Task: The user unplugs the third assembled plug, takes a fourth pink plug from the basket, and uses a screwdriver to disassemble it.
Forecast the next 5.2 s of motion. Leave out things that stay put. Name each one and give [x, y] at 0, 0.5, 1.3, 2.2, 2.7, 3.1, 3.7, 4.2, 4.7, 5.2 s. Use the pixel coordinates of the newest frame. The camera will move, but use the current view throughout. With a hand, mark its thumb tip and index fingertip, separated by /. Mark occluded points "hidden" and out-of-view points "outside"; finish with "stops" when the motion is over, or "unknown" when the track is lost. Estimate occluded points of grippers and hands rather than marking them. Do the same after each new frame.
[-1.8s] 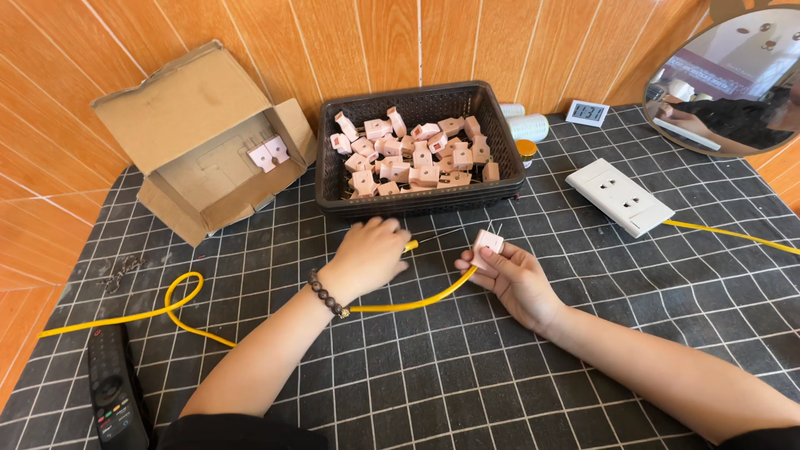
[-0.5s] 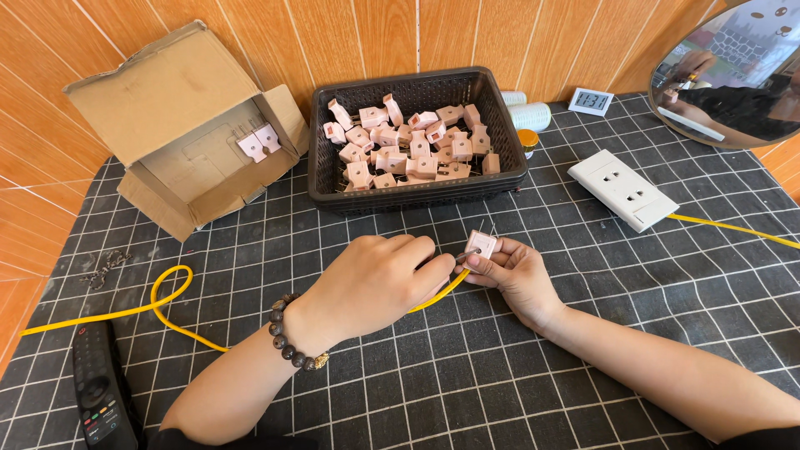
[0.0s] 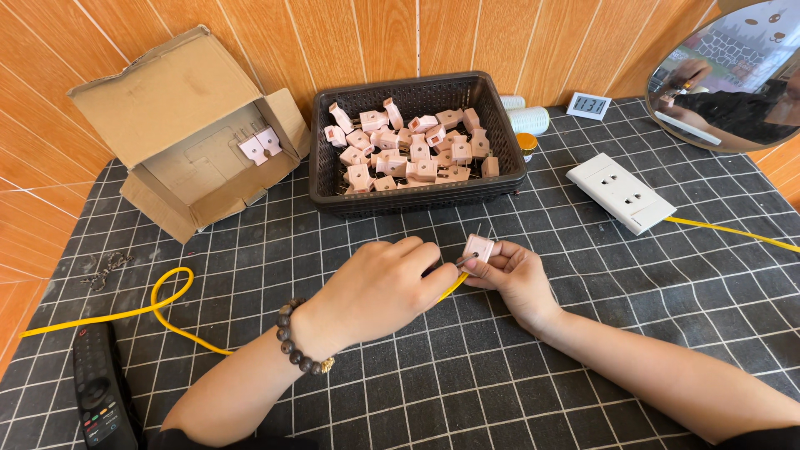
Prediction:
pink plug with yellow cord: [478, 250] [471, 255] [472, 254] [470, 254] [472, 254] [475, 254] [468, 256] [469, 254] [483, 244] [512, 214]
yellow-handled screwdriver: hidden hidden [433, 280] [439, 279] [443, 278] [436, 281] [452, 295] [445, 282] [470, 275] [462, 247]
left hand: [442, 273]/[430, 281] [436, 278]/[436, 281] [478, 295]/[461, 253] [458, 289]/[468, 289] [478, 294]/[471, 251] [478, 294]/[466, 245] [443, 294]/[466, 286] [448, 296]/[471, 264] [462, 283]/[465, 272] [444, 261]/[456, 243]
right hand: [463, 258]/[470, 258] [463, 272]/[471, 264] [464, 272]/[471, 263] [465, 272]/[471, 261] [465, 271]/[471, 262] [465, 272]/[471, 263] [462, 272]/[466, 261] [464, 273]/[469, 260] [468, 255]/[478, 254] [503, 227]/[518, 224]

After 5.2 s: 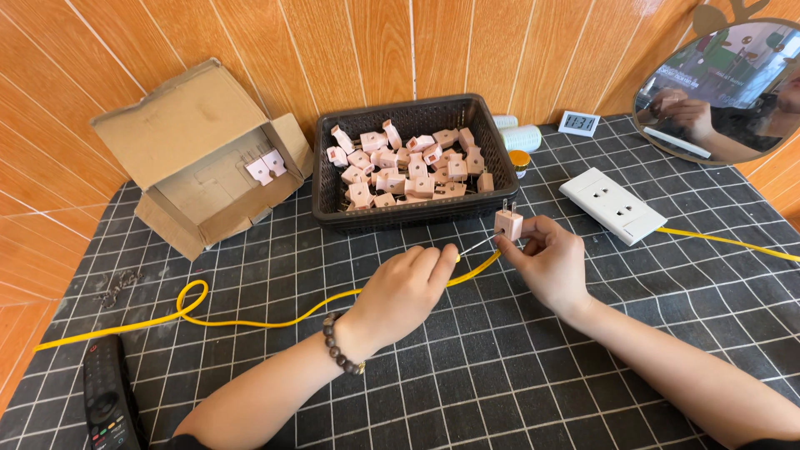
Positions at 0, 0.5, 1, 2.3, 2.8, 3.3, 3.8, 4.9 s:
pink plug with yellow cord: [508, 225] [505, 228] [495, 233] [476, 295] [469, 284] stops
yellow-handled screwdriver: [459, 256] [458, 254] hidden [396, 249] stops
white power strip: [611, 205] [611, 205] [611, 205] [611, 205] [550, 236] [478, 286] [484, 282] [482, 276]
left hand: [443, 270]/[453, 253] [450, 271]/[461, 258] [414, 261]/[417, 257] [469, 312]/[471, 287] [459, 301]/[465, 279] [475, 288]/[471, 272] [475, 315]/[476, 263] [472, 319]/[467, 242]
right hand: [499, 238]/[513, 234] [502, 241]/[516, 237] [490, 245]/[489, 222] [567, 197]/[621, 159] [563, 275]/[540, 209] [481, 331]/[464, 268] [493, 322]/[477, 268] [493, 320]/[485, 239]

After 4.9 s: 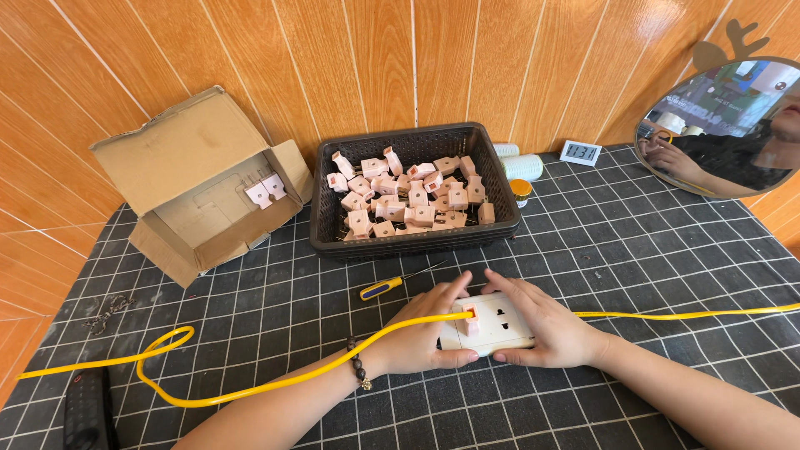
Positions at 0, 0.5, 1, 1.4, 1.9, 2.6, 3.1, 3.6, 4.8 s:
left hand: [474, 359]/[469, 276] [473, 357]/[480, 304] [474, 357]/[479, 301] [474, 357]/[479, 304] [474, 358]/[477, 286] [475, 359]/[469, 275] [473, 357]/[475, 319] [474, 358]/[472, 278] [473, 361]/[478, 294]
right hand: [495, 359]/[488, 273] [496, 360]/[481, 294] [495, 359]/[481, 295] [495, 359]/[483, 297] [497, 360]/[489, 277] [497, 359]/[495, 269] [495, 359]/[477, 297] [496, 359]/[484, 283] [492, 360]/[480, 293]

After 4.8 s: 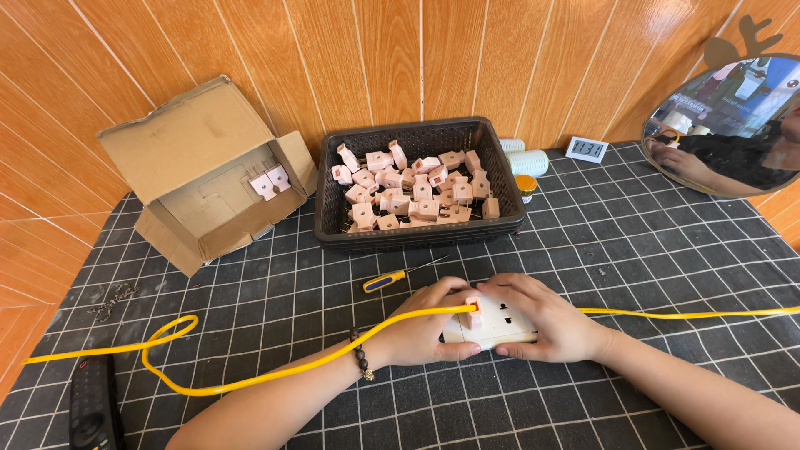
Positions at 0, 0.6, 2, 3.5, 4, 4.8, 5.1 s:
pink plug with yellow cord: [474, 312] [474, 312] [474, 312] [471, 303] [511, 308] stops
left hand: [475, 353]/[481, 287] [475, 350]/[477, 272] [477, 351]/[478, 273] [473, 304]/[478, 291] [516, 323]/[518, 291] [476, 353]/[484, 296] [477, 353]/[489, 294]
right hand: [494, 352]/[482, 287] [496, 353]/[488, 273] [496, 352]/[491, 264] [498, 352]/[496, 260] [503, 356]/[507, 256] [499, 352]/[505, 264] [499, 352]/[491, 291]

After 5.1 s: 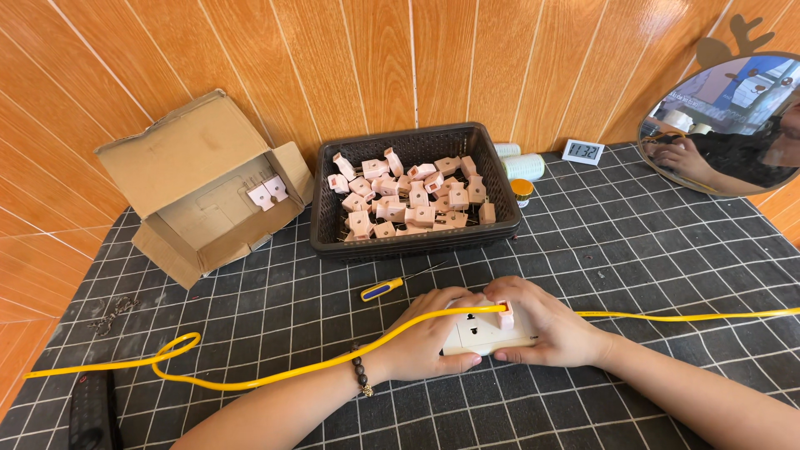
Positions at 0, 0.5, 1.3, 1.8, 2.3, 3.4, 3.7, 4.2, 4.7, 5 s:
left hand: [476, 360]/[487, 299] [477, 360]/[481, 291] [476, 360]/[479, 284] [475, 361]/[488, 302] [476, 361]/[477, 285] [475, 361]/[487, 299] [475, 361]/[477, 285] [475, 362]/[486, 303] [474, 361]/[476, 284] [476, 361]/[478, 285]
right hand: [498, 358]/[488, 297] [497, 359]/[490, 299] [498, 359]/[491, 277] [497, 359]/[489, 279] [496, 360]/[489, 275] [493, 358]/[482, 291] [495, 359]/[484, 284] [494, 359]/[482, 303] [496, 358]/[490, 279] [497, 360]/[488, 284]

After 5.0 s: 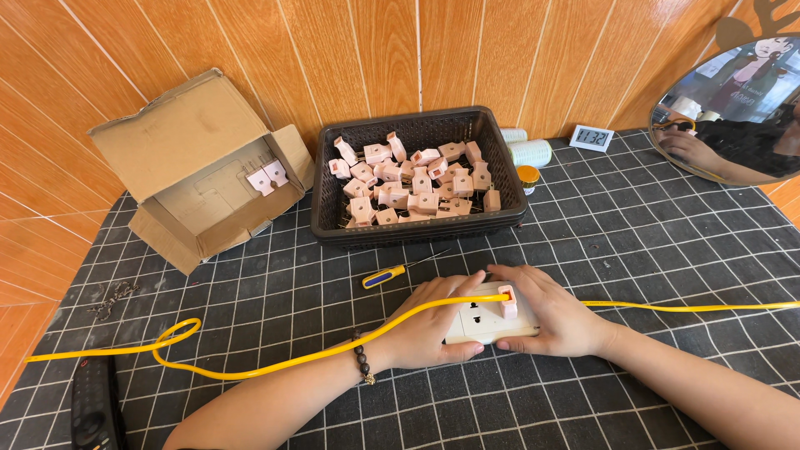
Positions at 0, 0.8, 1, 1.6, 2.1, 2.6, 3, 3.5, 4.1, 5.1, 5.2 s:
pink plug with yellow cord: [508, 302] [508, 302] [508, 302] [508, 302] [508, 302] [508, 302] [508, 302] [508, 302] [508, 302] [489, 344] [486, 329]
white power strip: [490, 314] [490, 315] [490, 314] [490, 314] [490, 314] [490, 313] [490, 314] [491, 314] [490, 314] [521, 297] [555, 279]
left hand: [478, 349]/[483, 273] [477, 351]/[488, 294] [478, 350]/[490, 285] [480, 351]/[489, 284] [478, 350]/[490, 295] [478, 350]/[481, 273] [477, 350]/[482, 274] [478, 350]/[489, 293] [478, 350]/[480, 272] [481, 365]/[487, 345] [480, 353]/[488, 334]
right hand: [499, 348]/[492, 272] [497, 349]/[486, 292] [498, 349]/[486, 281] [498, 349]/[491, 276] [497, 349]/[486, 291] [498, 347]/[494, 264] [498, 348]/[493, 267] [497, 349]/[486, 291] [500, 347]/[496, 262] [518, 340]/[518, 252] [551, 316]/[562, 230]

